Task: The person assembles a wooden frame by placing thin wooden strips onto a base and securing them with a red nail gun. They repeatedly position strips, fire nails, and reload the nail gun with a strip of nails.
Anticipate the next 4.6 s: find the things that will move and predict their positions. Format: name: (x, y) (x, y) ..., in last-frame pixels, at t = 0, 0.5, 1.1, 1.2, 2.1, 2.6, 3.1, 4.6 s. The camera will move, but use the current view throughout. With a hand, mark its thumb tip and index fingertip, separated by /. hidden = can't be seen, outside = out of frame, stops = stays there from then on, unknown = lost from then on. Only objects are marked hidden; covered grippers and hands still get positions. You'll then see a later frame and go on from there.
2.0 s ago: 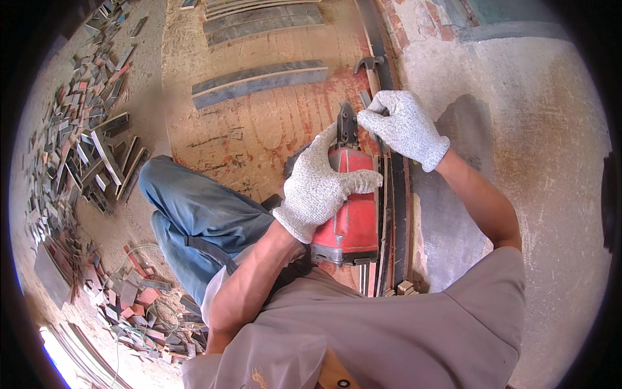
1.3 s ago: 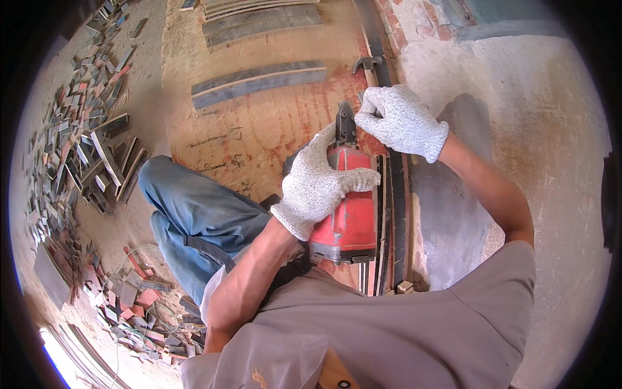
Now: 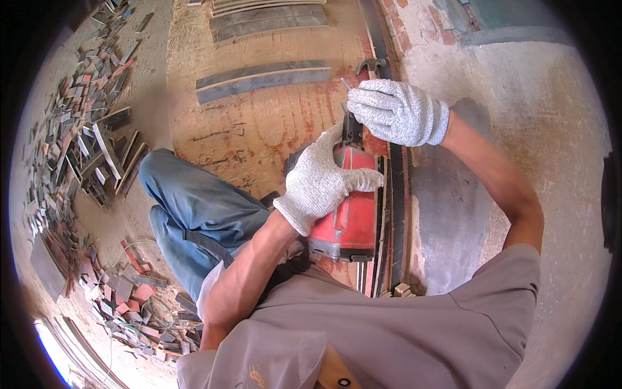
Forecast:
red nail gun: (345, 197) (347, 194) (354, 189) (349, 190) (359, 201) (360, 202) (359, 195) (359, 195)
small metal hex key: (346, 85) (357, 125) hidden hidden hidden hidden (376, 137) hidden
left hand: (381, 183)/(356, 129) (378, 178)/(355, 128) (382, 174)/(356, 124) (379, 177)/(357, 126) (391, 191)/(365, 143) (394, 194)/(368, 139) (392, 185)/(368, 135) (387, 182)/(369, 135)
right hand: (374, 122)/(354, 110) (365, 129)/(366, 126) (360, 127)/(364, 125) (358, 132)/(362, 129) (371, 134)/(377, 133) (376, 150)/(384, 150) (383, 141)/(387, 139) (378, 141)/(385, 140)

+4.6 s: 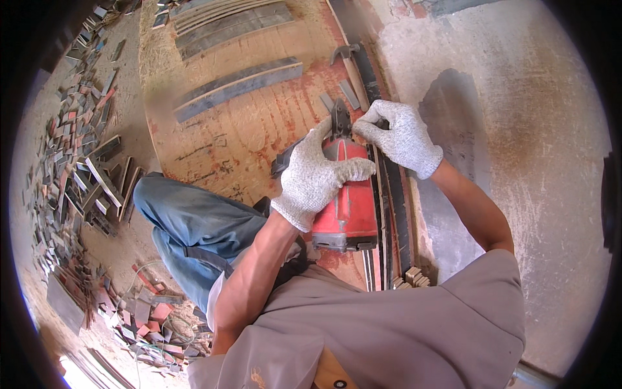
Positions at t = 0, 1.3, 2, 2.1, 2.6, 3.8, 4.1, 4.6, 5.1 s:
red nail gun: (344, 189) (332, 181) (348, 181) (348, 185) (334, 180) stops
left hand: (369, 171)/(346, 124) (362, 164)/(334, 111) (370, 163)/(339, 116) (374, 169)/(343, 117) (364, 160)/(330, 112) (357, 162)/(324, 116) (358, 161)/(323, 115) (358, 161)/(324, 116) (358, 156)/(328, 112)
right hand: (356, 129)/(364, 127) (361, 91)/(382, 105) (347, 110)/(361, 119) (347, 113)/(359, 114) (365, 131)/(363, 131) (366, 83)/(356, 79) (363, 88)/(352, 83) (356, 87)/(343, 81) (357, 94)/(335, 86)

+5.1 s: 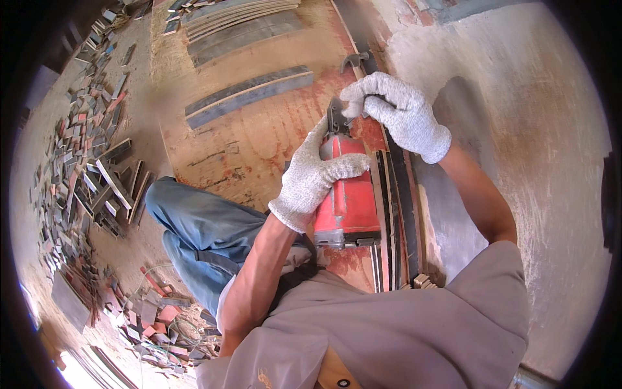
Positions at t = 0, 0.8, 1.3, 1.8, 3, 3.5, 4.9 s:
red nail gun: (345, 186) (370, 200) (369, 201) (366, 202) (345, 195) stops
small metal hex key: hidden hidden hidden hidden (361, 110) (357, 110) (371, 94)
left hand: (368, 165)/(338, 121) (398, 193)/(349, 146) (400, 193)/(352, 141) (390, 190)/(356, 142) (366, 175)/(334, 132) (367, 170)/(336, 131) (364, 167)/(336, 128)
right hand: (367, 104)/(345, 97) (356, 110)/(379, 126) (356, 132)/(371, 144) (349, 127)/(361, 140) (378, 94)/(380, 78) (371, 100)/(366, 85) (354, 105)/(359, 79)

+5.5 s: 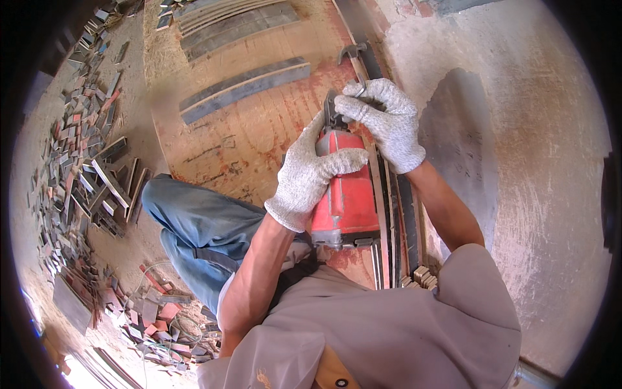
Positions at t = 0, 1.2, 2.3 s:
red nail gun: (343, 183) (362, 196) (339, 193)
left hand: (365, 159)/(335, 116) (394, 181)/(344, 138) (364, 176)/(329, 127)
right hand: (343, 106)/(346, 93) (348, 109)/(371, 122) (353, 100)/(351, 118)

